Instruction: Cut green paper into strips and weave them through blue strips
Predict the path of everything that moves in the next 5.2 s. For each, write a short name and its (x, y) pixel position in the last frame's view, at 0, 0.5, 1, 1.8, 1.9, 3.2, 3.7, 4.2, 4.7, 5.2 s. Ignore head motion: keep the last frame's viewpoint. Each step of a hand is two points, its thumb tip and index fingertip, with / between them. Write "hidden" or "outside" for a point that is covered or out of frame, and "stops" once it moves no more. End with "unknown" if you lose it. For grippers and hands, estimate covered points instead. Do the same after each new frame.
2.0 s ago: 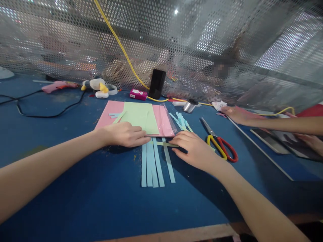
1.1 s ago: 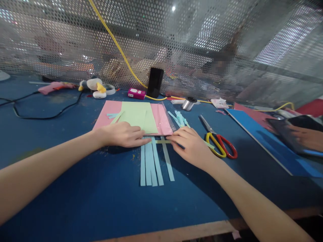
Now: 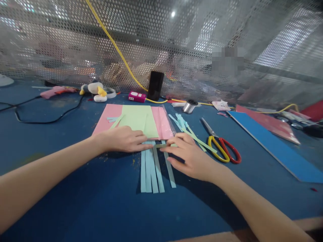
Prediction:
right hand: (170, 159)/(159, 152) (174, 186)/(167, 164) (174, 182)/(166, 165) (175, 185)/(166, 170) (174, 181)/(167, 170) (180, 144)/(182, 145) (180, 140)/(184, 142) (180, 136)/(183, 141) (171, 175)/(169, 177) (170, 184)/(172, 191)

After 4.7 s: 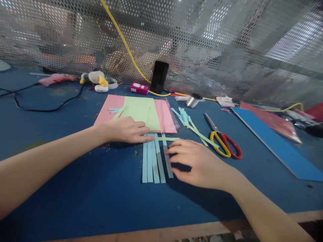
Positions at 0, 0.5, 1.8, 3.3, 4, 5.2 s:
right hand: (174, 166)/(172, 167) (173, 174)/(175, 181) (179, 173)/(175, 176) (174, 158)/(164, 154) (170, 160)/(161, 155) (166, 176)/(159, 158)

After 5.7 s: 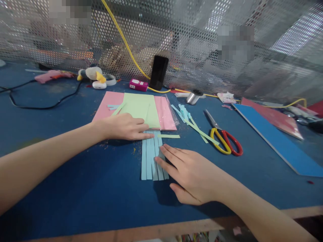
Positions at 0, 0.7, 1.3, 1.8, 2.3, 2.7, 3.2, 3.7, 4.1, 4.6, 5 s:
light blue paper strip: (161, 155) (171, 171) stops
light green paper strip: (203, 134) (203, 134) (203, 134) (203, 134) (204, 134) (199, 121) (175, 144) (165, 137) (160, 144) (158, 144) (161, 138)
left hand: (137, 128)/(151, 136) (141, 130)/(149, 132) (141, 130)/(153, 134) (153, 130)/(151, 135) (160, 130)/(160, 133) (171, 129)/(173, 127) (160, 133)/(152, 145) (167, 143)/(165, 137) (163, 135)/(163, 141) (163, 131)/(152, 145) (163, 135)/(159, 140)
right hand: (169, 184)/(157, 158) (177, 169)/(159, 157) (176, 144)/(164, 129) (204, 122)/(205, 125) (205, 128)/(204, 132) (207, 120)/(203, 126) (171, 145)/(170, 144) (175, 143)/(174, 150) (184, 134)/(178, 139) (192, 122)/(197, 137) (169, 152)/(171, 161)

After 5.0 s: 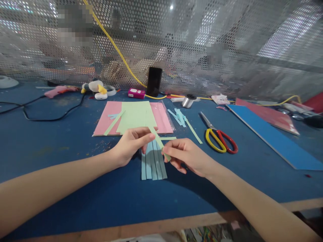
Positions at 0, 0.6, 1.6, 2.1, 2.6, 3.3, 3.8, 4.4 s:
light green paper strip: (159, 141) (160, 142) (156, 136) (155, 136) (155, 135) (162, 129) (186, 115) (194, 143)
light green paper strip: hidden hidden hidden hidden hidden (153, 138) (141, 128) (130, 118)
left hand: (157, 135)/(155, 140) (161, 144)/(158, 145) (160, 142)/(161, 142) (162, 143)/(159, 142) (161, 142)/(159, 142) (158, 135)/(157, 141) (132, 115)/(130, 106) (163, 152)/(158, 160)
right hand: (162, 150)/(166, 158) (163, 146)/(166, 156) (161, 150)/(166, 162) (162, 147)/(156, 152) (158, 156)/(156, 157) (163, 146)/(162, 153) (174, 136)/(172, 140) (167, 149)/(163, 150)

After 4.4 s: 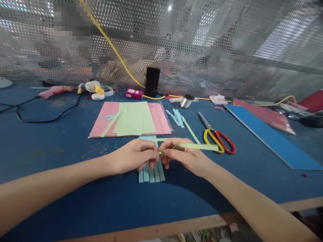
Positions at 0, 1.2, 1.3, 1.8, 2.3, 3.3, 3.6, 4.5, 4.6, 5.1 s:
light blue paper strip: (160, 166) (160, 166) (160, 166) (160, 166) (160, 166) (160, 166) (160, 166) (160, 166) (153, 158) (157, 158)
light green paper strip: (191, 146) (164, 142) (161, 141) (166, 148) (164, 148) (160, 148) (160, 148) (160, 148) (160, 150) (161, 148)
left hand: (160, 154)/(155, 162) (155, 144)/(154, 155) (154, 142)/(154, 153) (150, 156)/(154, 153) (150, 156)/(154, 154) (147, 158)/(152, 159) (146, 158)/(153, 157) (147, 153)/(150, 153) (148, 153)/(150, 152) (150, 156)/(153, 154)
right hand: (164, 151)/(160, 152) (165, 143)/(160, 144) (165, 142)/(164, 149) (166, 145)/(171, 153) (162, 148)/(170, 154) (163, 149)/(164, 152) (162, 149)/(163, 153) (161, 147)/(164, 153) (160, 148)/(163, 154) (162, 146)/(165, 151)

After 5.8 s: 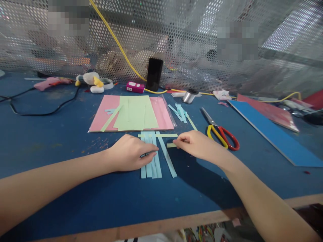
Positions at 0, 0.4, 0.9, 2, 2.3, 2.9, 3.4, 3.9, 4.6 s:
light green paper strip: (173, 145) (188, 128) (195, 132) stops
left hand: (153, 153)/(157, 150) (153, 157)/(149, 161) (152, 172)/(150, 175) (161, 200)/(167, 169) (160, 212)/(168, 180) (161, 203)/(171, 176) (162, 199)/(169, 172) (163, 203)/(171, 163) (149, 149)/(155, 138)
right hand: (173, 141)/(181, 151) (192, 125)/(197, 131) (180, 178)/(171, 156) (174, 145)/(175, 153) (182, 125)/(189, 135) (180, 128)/(185, 134) (180, 128)/(182, 135) (176, 151)/(167, 139) (163, 141)/(160, 138)

